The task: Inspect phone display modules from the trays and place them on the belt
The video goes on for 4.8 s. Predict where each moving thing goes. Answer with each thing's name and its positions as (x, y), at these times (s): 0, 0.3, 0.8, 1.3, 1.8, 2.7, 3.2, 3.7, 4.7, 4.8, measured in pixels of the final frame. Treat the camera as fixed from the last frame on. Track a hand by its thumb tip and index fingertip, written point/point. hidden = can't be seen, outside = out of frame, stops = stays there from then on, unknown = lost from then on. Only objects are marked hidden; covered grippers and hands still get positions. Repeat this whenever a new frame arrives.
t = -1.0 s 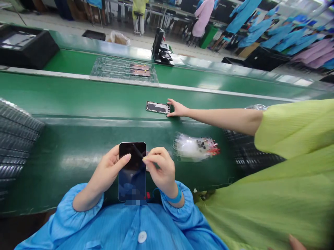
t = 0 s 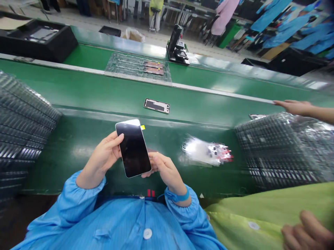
assembled black phone with yellow tab: (134, 148) (131, 146) (101, 100) (82, 89) outside stops
display module with mauve back and orange cable: hidden hidden (142, 154) (145, 149) (136, 156) (136, 176) (136, 173) (123, 132) (160, 141) (160, 140)
clear protective film: hidden hidden hidden hidden hidden hidden (137, 169) (212, 146) hidden hidden
left hand: (127, 136)/(131, 131) (124, 133)/(127, 130) (95, 96)/(93, 91) (98, 84)/(106, 87) (140, 147)/(142, 148) (147, 165)/(147, 164) (139, 147)/(139, 154) (121, 120)/(123, 117) (113, 94)/(114, 90) (97, 86)/(95, 82)
right hand: (152, 155)/(142, 154) (145, 159)/(139, 151) (145, 159)/(150, 146) (147, 151)/(153, 150) (149, 144)/(146, 142) (144, 148)/(142, 150) (136, 160)/(133, 161) (235, 149)/(226, 148) (169, 133)/(152, 135) (168, 132)/(153, 134)

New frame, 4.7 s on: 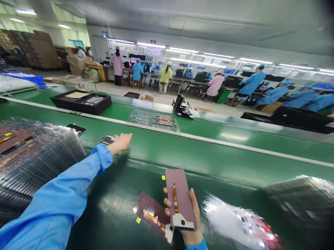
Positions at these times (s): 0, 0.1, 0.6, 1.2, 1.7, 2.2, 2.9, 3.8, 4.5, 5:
display module with mauve back and orange cable: (180, 199) (180, 197) (182, 199) (190, 213) (166, 214) (157, 218) (159, 222) (156, 227) (152, 227) (158, 215)
phone frame with silver and black interior: (109, 140) (109, 140) (128, 140) (164, 221) (156, 224) (152, 210) (150, 211) (147, 219) (145, 221) (160, 217)
left hand: (136, 142)/(137, 138) (125, 134)/(124, 131) (120, 140)/(116, 132) (127, 200)/(135, 173) (132, 217)/(145, 183) (146, 228)/(152, 188) (147, 230)/(153, 189) outside/(152, 195) outside/(154, 197) (144, 196)/(153, 187)
right hand: (188, 189)/(170, 188) (188, 188)/(171, 187) (190, 187)/(170, 184) (193, 228)/(185, 190) (164, 244)/(165, 203) (151, 245)/(154, 206) (150, 248)/(153, 208) outside/(152, 217) outside/(150, 220) (152, 235)/(160, 196)

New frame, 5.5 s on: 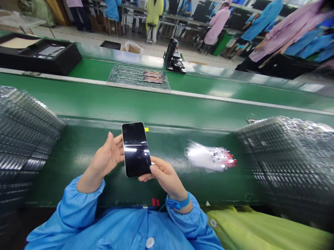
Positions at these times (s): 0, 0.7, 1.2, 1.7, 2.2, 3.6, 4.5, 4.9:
display module with mauve back and orange cable: (136, 149) (133, 150) (131, 152) (132, 152) (146, 141) (130, 155) stops
phone frame with silver and black interior: (136, 149) (133, 150) (131, 152) (132, 152) (146, 141) (130, 155) stops
left hand: (117, 133)/(135, 137) (119, 139)/(143, 143) (119, 139)/(144, 146) (118, 139)/(144, 145) (135, 163)/(140, 152) (118, 138)/(144, 147) (118, 137)/(145, 147) (116, 137)/(142, 144)
right hand: (149, 167)/(140, 158) (146, 170)/(138, 166) (145, 172)/(145, 172) (145, 169)/(142, 169) (151, 161)/(147, 156) (145, 177)/(141, 175) (146, 179)/(141, 176) (140, 179)/(139, 169)

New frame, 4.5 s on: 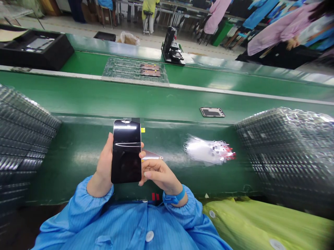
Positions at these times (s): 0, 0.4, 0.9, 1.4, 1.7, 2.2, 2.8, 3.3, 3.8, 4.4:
display module with mauve back and orange cable: (127, 151) (127, 149) (127, 149) (127, 149) (127, 153) (128, 152) (127, 151) (126, 152) (131, 148) (134, 150)
left hand: (114, 134)/(143, 144) (113, 134)/(140, 140) (111, 134)/(139, 140) (112, 134)/(140, 141) (110, 136)/(141, 144) (113, 137)/(143, 146) (113, 135)/(141, 143) (110, 133)/(138, 143) (133, 150)/(132, 137) (134, 156)/(136, 141)
right hand: (144, 176)/(140, 172) (138, 176)/(138, 166) (141, 172)/(135, 165) (140, 175)/(138, 167) (138, 184)/(142, 174) (142, 184)/(140, 174) (143, 180)/(140, 170) (143, 178)/(137, 165) (124, 172)/(131, 143) (130, 166)/(137, 139)

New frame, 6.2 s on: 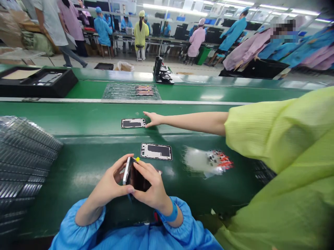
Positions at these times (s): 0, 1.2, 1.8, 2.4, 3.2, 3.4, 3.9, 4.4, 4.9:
display module with mauve back and orange cable: (139, 178) (138, 178) (138, 181) (139, 181) (138, 186) (142, 182) (144, 174) (143, 175) (139, 179)
phone frame with silver and black interior: (128, 176) (126, 177) (126, 181) (128, 180) (122, 195) (127, 191) (131, 184) (133, 182) (130, 175)
left hand: (133, 189)/(132, 156) (132, 191)/(131, 158) (129, 200)/(131, 159) (129, 197)/(132, 159) (116, 206)/(130, 163) (120, 201)/(132, 161) (120, 181)/(130, 155) (126, 187)/(132, 155) (132, 189)/(134, 156)
right hand: (128, 190)/(131, 163) (129, 189)/(130, 165) (132, 189)/(130, 168) (129, 194)/(132, 167) (134, 199)/(134, 172) (137, 203)/(138, 167) (139, 187)/(142, 159) (138, 191)/(139, 161) (132, 196)/(136, 164)

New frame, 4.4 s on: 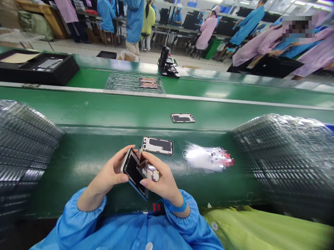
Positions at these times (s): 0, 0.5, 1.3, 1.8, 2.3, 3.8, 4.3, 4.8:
display module with mauve back and orange cable: (144, 167) (140, 170) (139, 171) (139, 172) (136, 175) (135, 171) (130, 164) (132, 153)
phone frame with silver and black interior: (134, 174) (131, 166) (130, 168) (130, 168) (128, 172) (129, 170) (130, 164) (132, 153)
left hand: (127, 178)/(134, 147) (133, 180)/(135, 148) (133, 182)/(136, 149) (135, 179)/(137, 149) (133, 192)/(138, 152) (128, 182)/(135, 148) (115, 139)/(125, 144) (111, 140)/(130, 145)
right hand: (139, 182)/(141, 153) (132, 186)/(137, 156) (132, 189)/(137, 158) (131, 191)/(136, 158) (130, 194)/(136, 162) (129, 186)/(135, 159) (146, 167)/(135, 162) (143, 168)/(135, 163)

